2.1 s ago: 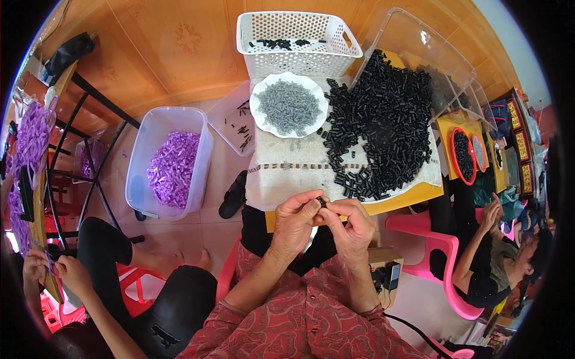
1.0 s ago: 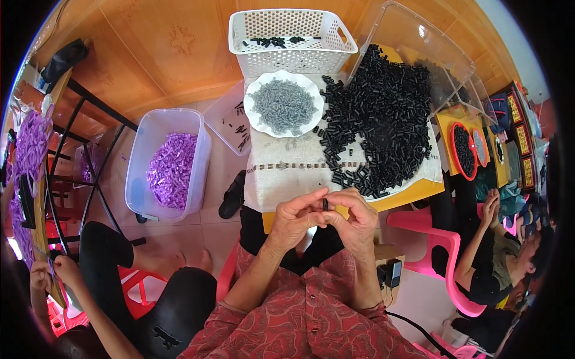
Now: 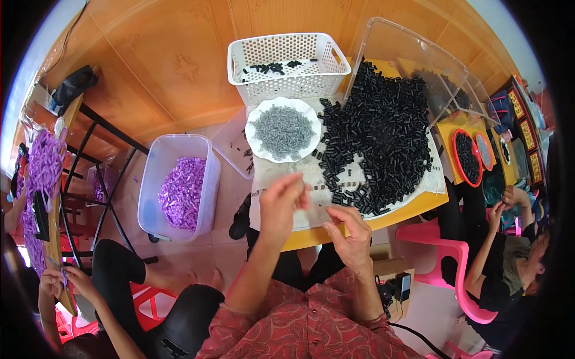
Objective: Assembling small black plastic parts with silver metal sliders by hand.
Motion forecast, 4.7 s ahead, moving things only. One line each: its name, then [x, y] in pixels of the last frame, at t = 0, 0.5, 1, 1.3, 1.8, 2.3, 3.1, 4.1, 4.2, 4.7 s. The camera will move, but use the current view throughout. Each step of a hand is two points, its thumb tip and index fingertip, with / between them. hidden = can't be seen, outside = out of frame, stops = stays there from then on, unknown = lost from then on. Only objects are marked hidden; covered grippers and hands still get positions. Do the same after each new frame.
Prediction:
small black plastic part: hidden hidden hidden hidden hidden hidden [325, 200] [314, 212] stops
left hand: [298, 180]/[301, 174] [288, 79]/[290, 83] [321, 208]/[323, 204] [319, 207]/[318, 204] [312, 206]/[312, 202] [310, 212]/[311, 207] [309, 210]/[310, 202] stops
right hand: [327, 225]/[332, 212] [338, 224]/[339, 219] [337, 223]/[339, 219] [350, 209]/[351, 205] [353, 173]/[356, 170] [347, 174]/[349, 168] [330, 203]/[336, 198] [319, 210]/[317, 205] [320, 210]/[318, 207] [329, 204]/[326, 206]

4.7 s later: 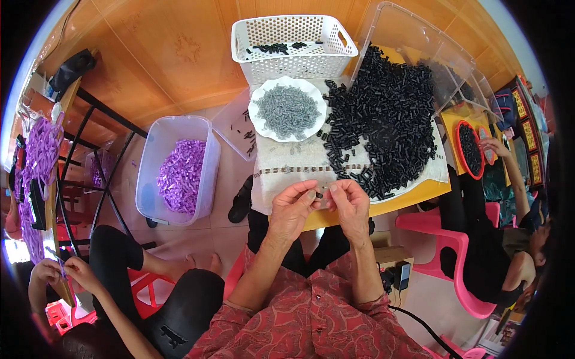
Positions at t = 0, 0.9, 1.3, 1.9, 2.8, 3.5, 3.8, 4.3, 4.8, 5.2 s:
small black plastic part: [319, 195] [324, 193] [318, 191] [300, 182] [288, 182] [311, 191] [316, 193] stops
left hand: [310, 194]/[314, 183] [320, 200]/[323, 183] [313, 197]/[317, 182] [295, 188]/[297, 176] [284, 187]/[285, 173] [304, 195]/[307, 183] [309, 197]/[312, 185] [310, 196]/[313, 187] [315, 203]/[318, 186] [313, 201]/[317, 185]
right hand: [334, 187]/[331, 189] [340, 185]/[336, 186] [339, 194]/[338, 192] [350, 193]/[352, 189] [317, 202]/[319, 199] [323, 200]/[328, 198] [323, 201]/[329, 201] [330, 195]/[333, 194] [358, 154]/[358, 150] [356, 164]/[357, 157]

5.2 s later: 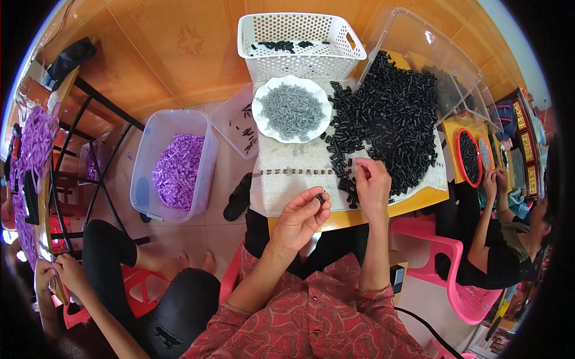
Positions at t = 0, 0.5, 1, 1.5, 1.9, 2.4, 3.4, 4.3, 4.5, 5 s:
small black plastic part: [320, 198] [324, 201] [322, 200] [320, 198] [323, 200] [324, 201] [327, 209] [328, 211] stops
left hand: [315, 204]/[320, 188] [317, 203]/[321, 194] [316, 201]/[320, 193] [313, 202]/[317, 189] [316, 202]/[319, 190] [317, 204]/[320, 191] [321, 209]/[326, 196] [320, 211]/[325, 194] [322, 210]/[326, 192] [329, 225]/[332, 197]
right hand: [359, 168]/[360, 161] [337, 203]/[338, 200] [335, 211]/[334, 202] [334, 214]/[335, 206] [332, 212]/[333, 206] [331, 211]/[334, 207] [328, 218]/[337, 202] [327, 224]/[333, 201] [325, 224]/[332, 203] [333, 219]/[339, 207]

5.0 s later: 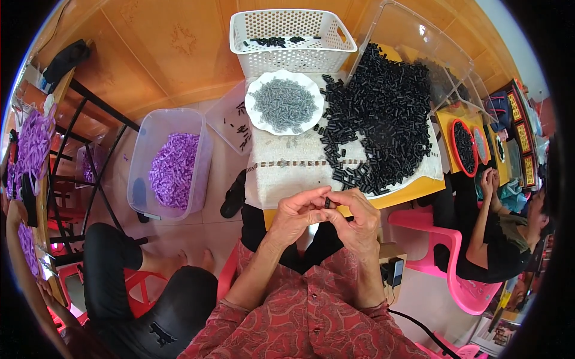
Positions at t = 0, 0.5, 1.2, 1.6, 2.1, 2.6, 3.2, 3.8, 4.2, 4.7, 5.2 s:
small black plastic part: hidden hidden hidden hidden hidden [323, 183] [297, 186] [304, 191] [311, 199] [318, 199] [315, 194]
left hand: [325, 216]/[327, 188] [321, 203]/[322, 182] [284, 28]/[287, 33] [296, 125]/[300, 122] [300, 181]/[303, 175] [290, 187]/[292, 177] [294, 191]/[295, 179] [298, 195]/[300, 180] [304, 199]/[307, 185] [309, 201]/[313, 190] [309, 195]/[312, 187]
right hand: [328, 209]/[334, 196] [323, 208]/[327, 190] [330, 201]/[332, 190] [353, 161]/[354, 154] [342, 173]/[342, 161] [322, 188]/[319, 178] [321, 169]/[323, 167] [319, 202]/[319, 198] [321, 209]/[323, 205] [324, 208]/[328, 207] [347, 179]/[347, 177]

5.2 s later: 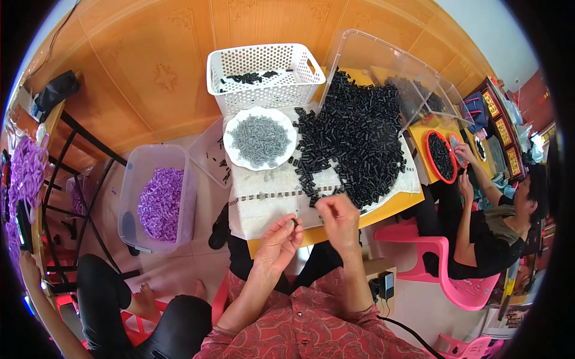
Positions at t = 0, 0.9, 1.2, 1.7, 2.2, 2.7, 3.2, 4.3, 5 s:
small black plastic part: hidden hidden hidden hidden [323, 191] [299, 222] [296, 225] [294, 226] hidden
right hand: [323, 205]/[324, 203] [342, 182]/[334, 179] [355, 181]/[348, 175] [332, 187]/[331, 182] [327, 196]/[326, 190] [304, 226]/[302, 218] [300, 230]/[300, 222] [297, 232]/[298, 224] [298, 232]/[301, 227]

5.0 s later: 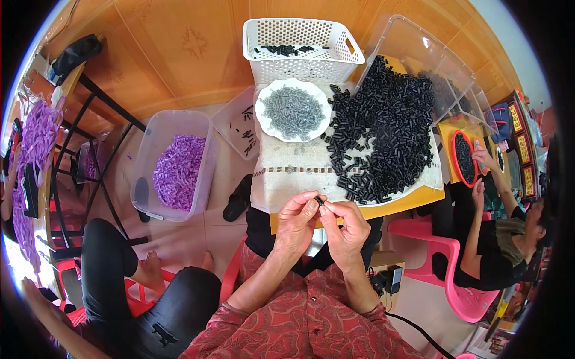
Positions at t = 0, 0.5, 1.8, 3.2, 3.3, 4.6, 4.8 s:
left hand: [313, 204]/[314, 193] [307, 203]/[310, 192] [311, 204]/[315, 194] [317, 202]/[323, 189] [316, 198]/[322, 186] [350, 169]/[349, 168] [350, 168]/[346, 167]
right hand: [324, 210]/[329, 205] [322, 212]/[326, 204] [323, 211]/[332, 197] [323, 212]/[332, 195] [321, 213]/[330, 193] [351, 199]/[354, 195] [352, 199]/[356, 195]

